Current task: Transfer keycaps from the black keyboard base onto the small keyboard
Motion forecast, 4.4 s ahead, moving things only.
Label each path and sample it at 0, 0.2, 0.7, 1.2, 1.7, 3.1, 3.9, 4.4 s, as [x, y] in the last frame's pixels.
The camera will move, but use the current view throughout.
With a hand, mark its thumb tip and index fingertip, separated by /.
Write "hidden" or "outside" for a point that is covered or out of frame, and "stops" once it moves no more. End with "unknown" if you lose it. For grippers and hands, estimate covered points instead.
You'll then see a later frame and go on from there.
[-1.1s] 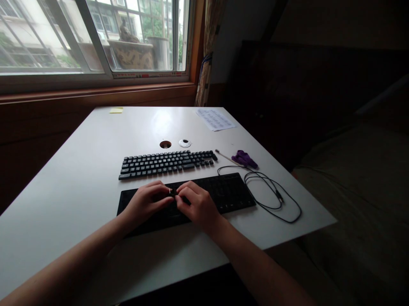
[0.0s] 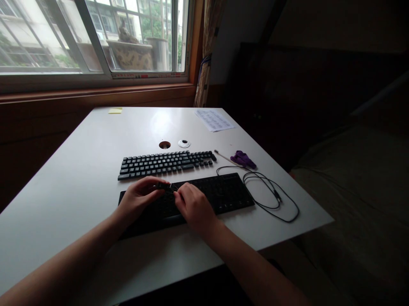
wire keycap puller: [175, 192] [183, 190] [189, 191] [186, 199] [180, 204] hidden [226, 169] hidden
black keycap: [166, 187] [169, 191] [170, 190] [171, 194] [171, 195] [218, 164] stops
left hand: [164, 192]/[165, 185] [166, 198]/[168, 190] [165, 194]/[164, 187] [166, 194]/[167, 191] [167, 193]/[169, 193] [168, 196]/[172, 189] stops
right hand: [177, 194]/[179, 201] [185, 190]/[186, 197] [187, 193]/[189, 189] [180, 200]/[176, 193] [175, 204]/[173, 195] [222, 167]/[223, 167] [220, 168]/[220, 161] [221, 167]/[217, 164]

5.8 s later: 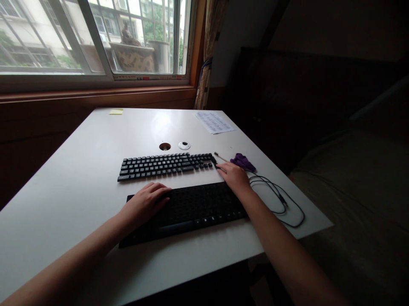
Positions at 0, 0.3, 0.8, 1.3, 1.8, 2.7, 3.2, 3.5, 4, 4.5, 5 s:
right hand: [220, 170]/[216, 166] [220, 170]/[216, 167] [225, 160]/[218, 158] [221, 162]/[212, 159] [222, 164]/[212, 160] [222, 162]/[213, 158] [222, 169]/[218, 166] stops

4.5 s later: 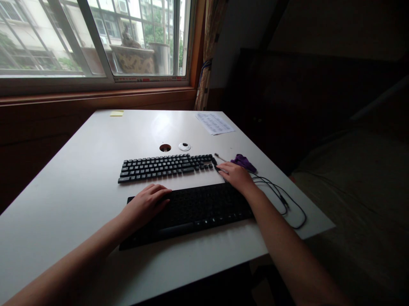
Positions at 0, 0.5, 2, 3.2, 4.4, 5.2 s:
wire keycap puller: hidden hidden hidden [181, 201] [122, 228] [146, 225]
left hand: [168, 201]/[172, 193] [168, 201]/[173, 193] [168, 201]/[173, 194] [156, 204]/[157, 206] [130, 214]/[139, 203] [131, 218]/[139, 203]
right hand: [221, 171]/[217, 168] [221, 172]/[217, 167] [209, 178]/[202, 175] [183, 202]/[182, 199] [114, 233]/[123, 238] [138, 217]/[147, 224]

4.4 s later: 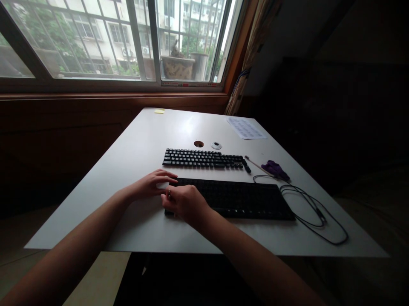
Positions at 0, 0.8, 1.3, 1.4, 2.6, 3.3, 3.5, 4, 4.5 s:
wire keycap puller: [169, 196] [188, 198] [189, 192] [190, 191] [178, 181] [171, 179] stops
small black keycap: hidden [176, 203] [175, 197] [175, 194] [165, 173] [163, 171] [163, 170] stops
left hand: [170, 190]/[177, 183] [170, 193]/[177, 183] [172, 201]/[176, 195] [174, 199]/[177, 194] [164, 177]/[166, 173] [164, 174]/[163, 173] [163, 172]/[163, 170] stops
right hand: [164, 197]/[169, 203] [183, 190]/[187, 198] [190, 183]/[192, 191] [191, 181]/[193, 189] [178, 180]/[174, 178] [169, 181]/[166, 171] [167, 180]/[165, 169] stops

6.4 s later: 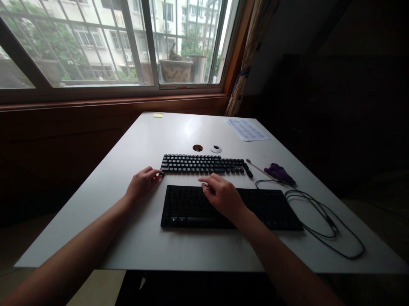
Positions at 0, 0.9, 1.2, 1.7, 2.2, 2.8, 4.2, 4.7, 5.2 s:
wire keycap puller: [207, 186] [216, 187] [217, 188] [179, 201] [178, 202] [192, 197] [192, 199] [211, 184] [178, 186]
small black keycap: hidden hidden hidden [169, 194] [169, 194] [171, 199] [168, 193] [165, 184] [166, 185]
left hand: [160, 177]/[162, 174] [161, 176]/[162, 173] [164, 190]/[167, 190] [167, 197]/[168, 194] [167, 197]/[167, 195] [169, 205]/[175, 196] [166, 198]/[171, 191] [162, 189]/[163, 181] [163, 191]/[163, 182]
right hand: [206, 186]/[199, 182] [213, 186]/[206, 181] [210, 186]/[207, 193] [175, 204]/[182, 214] [173, 205]/[181, 215] [197, 187]/[195, 193] [203, 189]/[195, 195] [203, 179]/[202, 188] [170, 190]/[169, 184]

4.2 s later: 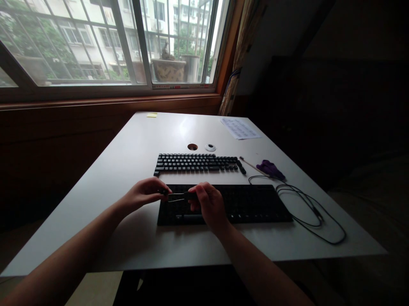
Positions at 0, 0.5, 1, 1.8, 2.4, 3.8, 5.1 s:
wire keycap puller: [188, 196] [206, 181] [174, 185] [166, 178] [166, 177] hidden hidden
small black keycap: [164, 192] [160, 183] [162, 184] [168, 174] [166, 174] [163, 174] [162, 174]
left hand: [162, 197]/[166, 190] [158, 188]/[159, 180] [159, 190]/[158, 181] [151, 176]/[152, 175] [153, 178]/[155, 175] stops
right hand: [198, 187]/[191, 193] [198, 176]/[197, 185] [166, 189]/[165, 183] [167, 178]/[168, 175] [167, 177]/[168, 174] [167, 179]/[164, 173] [167, 179]/[163, 172]

